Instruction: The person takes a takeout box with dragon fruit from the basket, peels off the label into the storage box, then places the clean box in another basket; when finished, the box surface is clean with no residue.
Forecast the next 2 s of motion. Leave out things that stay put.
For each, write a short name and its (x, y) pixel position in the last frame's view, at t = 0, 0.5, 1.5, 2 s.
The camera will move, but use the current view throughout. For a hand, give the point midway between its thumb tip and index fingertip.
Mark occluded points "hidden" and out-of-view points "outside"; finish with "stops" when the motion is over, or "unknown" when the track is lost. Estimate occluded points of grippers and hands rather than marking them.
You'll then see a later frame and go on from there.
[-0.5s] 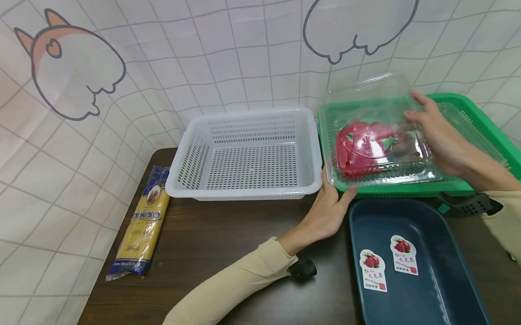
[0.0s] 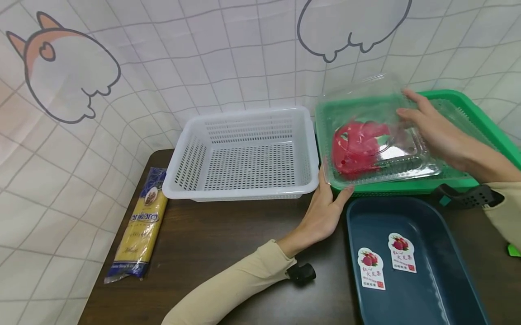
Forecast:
right hand: (397, 99) (393, 104) (395, 124) unknown

